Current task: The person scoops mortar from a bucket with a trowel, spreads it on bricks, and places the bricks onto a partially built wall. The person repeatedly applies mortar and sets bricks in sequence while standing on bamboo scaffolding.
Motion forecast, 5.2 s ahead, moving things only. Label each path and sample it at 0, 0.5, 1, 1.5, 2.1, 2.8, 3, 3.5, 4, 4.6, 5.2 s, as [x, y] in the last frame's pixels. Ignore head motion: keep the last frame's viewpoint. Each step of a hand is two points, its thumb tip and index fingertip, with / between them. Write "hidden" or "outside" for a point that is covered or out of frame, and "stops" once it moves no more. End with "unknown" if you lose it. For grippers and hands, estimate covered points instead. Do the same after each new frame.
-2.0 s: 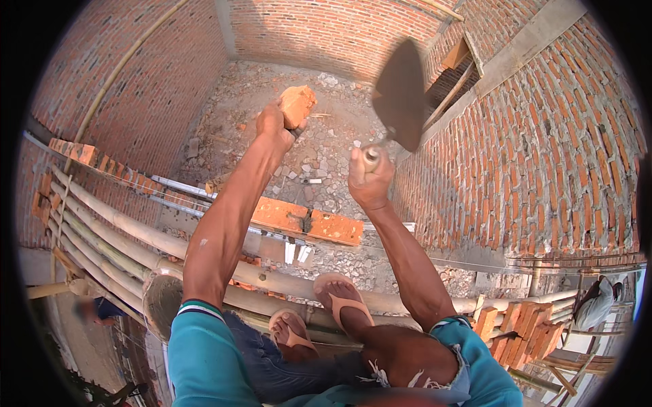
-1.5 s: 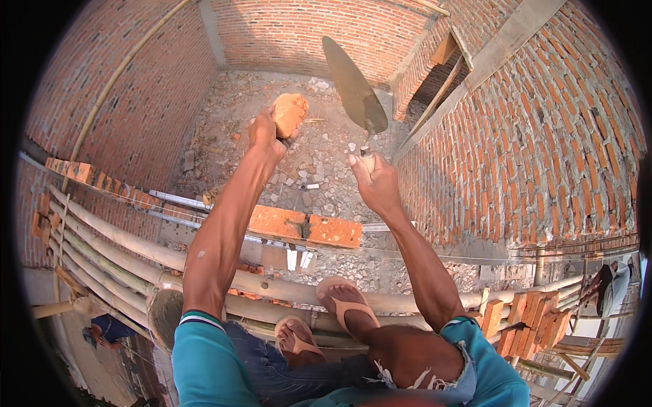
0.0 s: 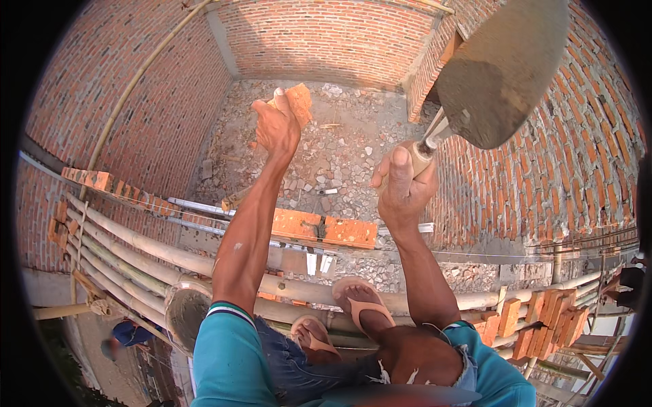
steel trowel with wooden handle: [494, 86] [443, 70] [364, 106] [263, 172] [314, 133] [306, 172] [291, 204] [284, 205] [286, 204] [283, 207] [276, 223]
orange half brick: [296, 105] [310, 95] [298, 149] [255, 247] [251, 234] [262, 219] [260, 221] stops
left hand: [283, 86]/[270, 105] [270, 79]/[306, 77] [262, 159]/[283, 158] [254, 271]/[256, 252] [246, 244]/[255, 241] [260, 228]/[263, 232] [263, 229]/[261, 234] [263, 226]/[262, 232] [276, 233]/[248, 226] [265, 233]/[247, 228] [257, 234]/[246, 232]
right hand: [371, 151]/[371, 155] [373, 133]/[379, 141] [309, 161]/[320, 157] [272, 237]/[283, 228] [323, 184]/[335, 179] [322, 204]/[330, 197] [320, 217]/[321, 202] [316, 218]/[309, 203] [318, 220]/[311, 202] [317, 221]/[309, 201] [316, 227]/[303, 206]

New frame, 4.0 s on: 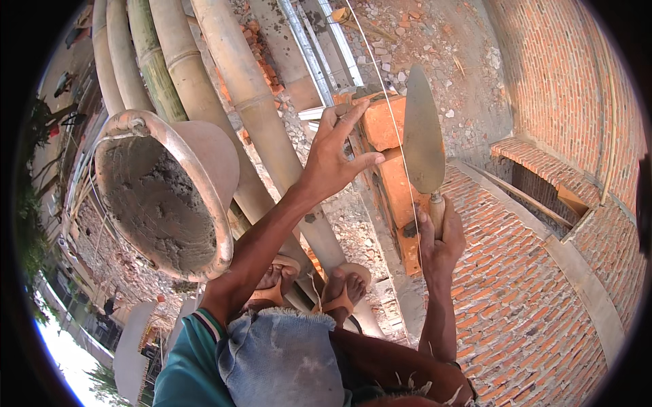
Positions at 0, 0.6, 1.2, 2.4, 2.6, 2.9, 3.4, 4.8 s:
steel trowel with wooden handle: [425, 148] [423, 151] [399, 162] [418, 168] [421, 172] [470, 196] [368, 198] [357, 186]
orange half brick: [385, 122] [385, 122] [382, 116] [392, 120] [394, 122] [398, 127] [398, 127] [390, 119]
left hand: [379, 159]/[364, 103] [369, 140]/[357, 98] [361, 128]/[347, 97] [376, 177]/[385, 121] unknown
right hand: [426, 216]/[445, 196] [425, 219]/[449, 198] [417, 221]/[442, 198] [442, 208]/[447, 186] [444, 208]/[452, 187] [476, 257]/[486, 242] [344, 244]/[356, 234] [357, 232]/[360, 220]

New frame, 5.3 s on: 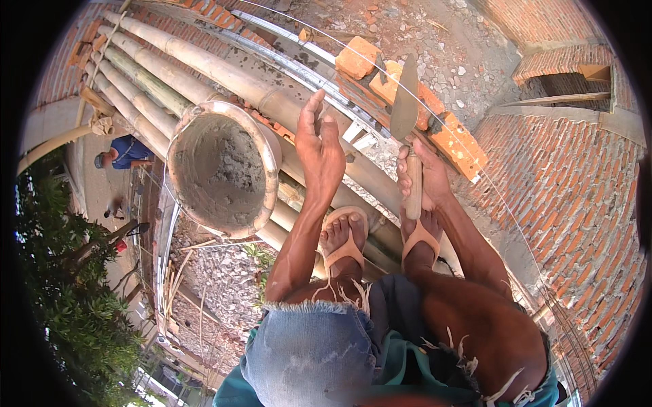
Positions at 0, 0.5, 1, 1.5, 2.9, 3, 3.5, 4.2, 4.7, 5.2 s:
steel trowel with wooden handle: [405, 110] [379, 118] [399, 119] [364, 136] [453, 47] [449, 56] [421, 41] [408, 44] [419, 42] [410, 42]
mortar bucket with wire handle: [224, 169] [230, 166] [236, 161] [271, 157] [228, 161] [225, 169] stops
left hand: [327, 119]/[321, 95] [175, 206]/[182, 193] [178, 200]/[188, 181] [201, 188]/[206, 162] [165, 190]/[175, 181] [152, 209]/[145, 202] [340, 79]/[347, 88] [336, 70]/[360, 69] [337, 68]/[358, 66] [335, 67]/[357, 61]
right hand: [417, 136]/[400, 153] [390, 169]/[401, 157] [409, 163]/[419, 152] [428, 174]/[428, 158] [484, 96]/[488, 85] [496, 84]/[496, 72] [467, 45]/[459, 30] [458, 39]/[447, 26] [464, 38]/[454, 25] [458, 34]/[446, 20]

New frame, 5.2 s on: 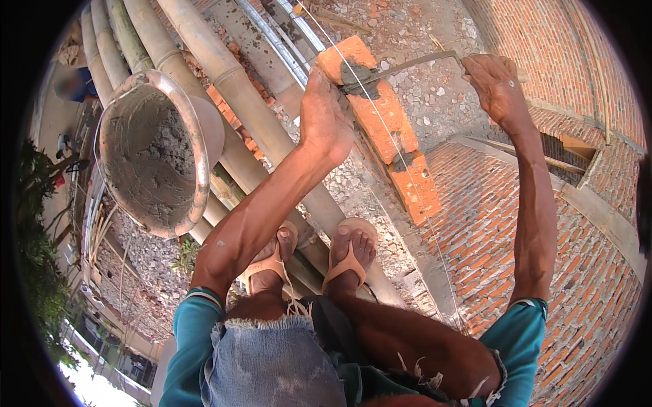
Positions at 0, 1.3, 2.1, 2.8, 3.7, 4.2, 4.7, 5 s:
steel trowel with wooden handle: [413, 63] [411, 125] [233, 97] [256, 110] [308, 91] [286, 193] [297, 139] [297, 162]
mortar bucket with wire handle: [159, 153] [159, 153] [211, 144] [219, 145] [248, 153] [248, 169] [249, 159] [247, 165]
left hand: [316, 65]/[344, 63] [283, 179]/[286, 121] [116, 147]/[141, 125] [125, 137]/[159, 117] [195, 180]/[204, 132] [196, 207]/[194, 157] [193, 204]/[192, 155] [191, 213]/[188, 160]
right hand: [470, 78]/[465, 59] [444, 160]/[447, 166] [303, 162]/[304, 144] [313, 167]/[315, 151] [349, 165]/[350, 155] [312, 213]/[313, 204] [340, 190]/[345, 180] [332, 200]/[337, 188]

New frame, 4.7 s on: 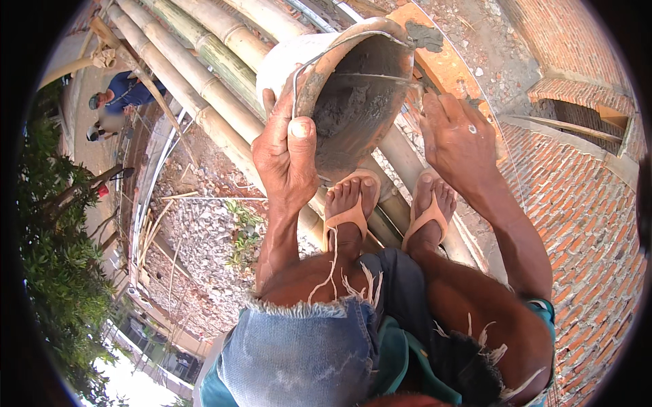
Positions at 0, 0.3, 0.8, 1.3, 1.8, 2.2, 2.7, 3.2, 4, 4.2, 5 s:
steel trowel with wooden handle: [385, 77] [378, 111] [360, 108] [383, 97] [335, 118] [380, 87] [495, 81] [448, 50] [468, 53] [468, 61] [469, 59]
mortar bucket with wire handle: [339, 99] [338, 104] [326, 96] [337, 101] [315, 88] [249, 90] [256, 96] stops
left hand: [299, 117]/[294, 80] [298, 125]/[290, 84] [249, 118]/[245, 89] [285, 137]/[279, 98] [228, 122]/[241, 97] [182, 106]/[197, 97] [393, 43]/[380, 42] [387, 23]/[407, 14] [396, 24]/[414, 19] [400, 25]/[417, 20] [385, 27]/[373, 24]
right hand: [429, 121]/[431, 111] [415, 144]/[416, 134] [392, 146]/[398, 137] [420, 123]/[421, 120] [360, 148]/[372, 151] [430, 144]/[443, 155] [512, 114]/[517, 142] [467, 94]/[473, 89] [501, 66]/[503, 78] [502, 80]/[501, 81] [503, 76]/[508, 100]

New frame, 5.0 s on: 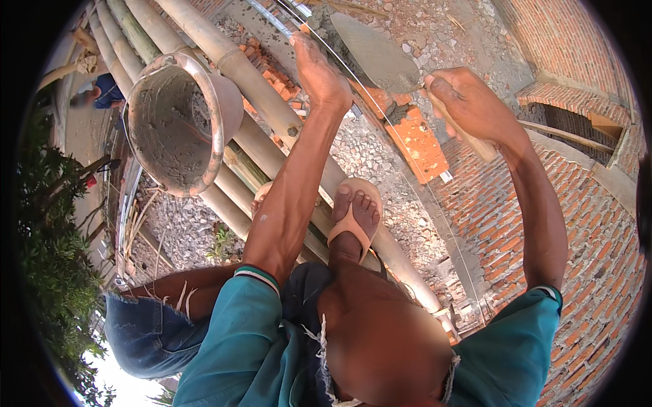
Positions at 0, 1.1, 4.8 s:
steel trowel with wooden handle: [385, 61] [401, 48] [481, 349]
left hand: [295, 39]/[300, 32] [269, 37]/[284, 36] unknown
right hand: [428, 77]/[440, 105] [437, 55]/[440, 80] [433, 347]/[440, 331]

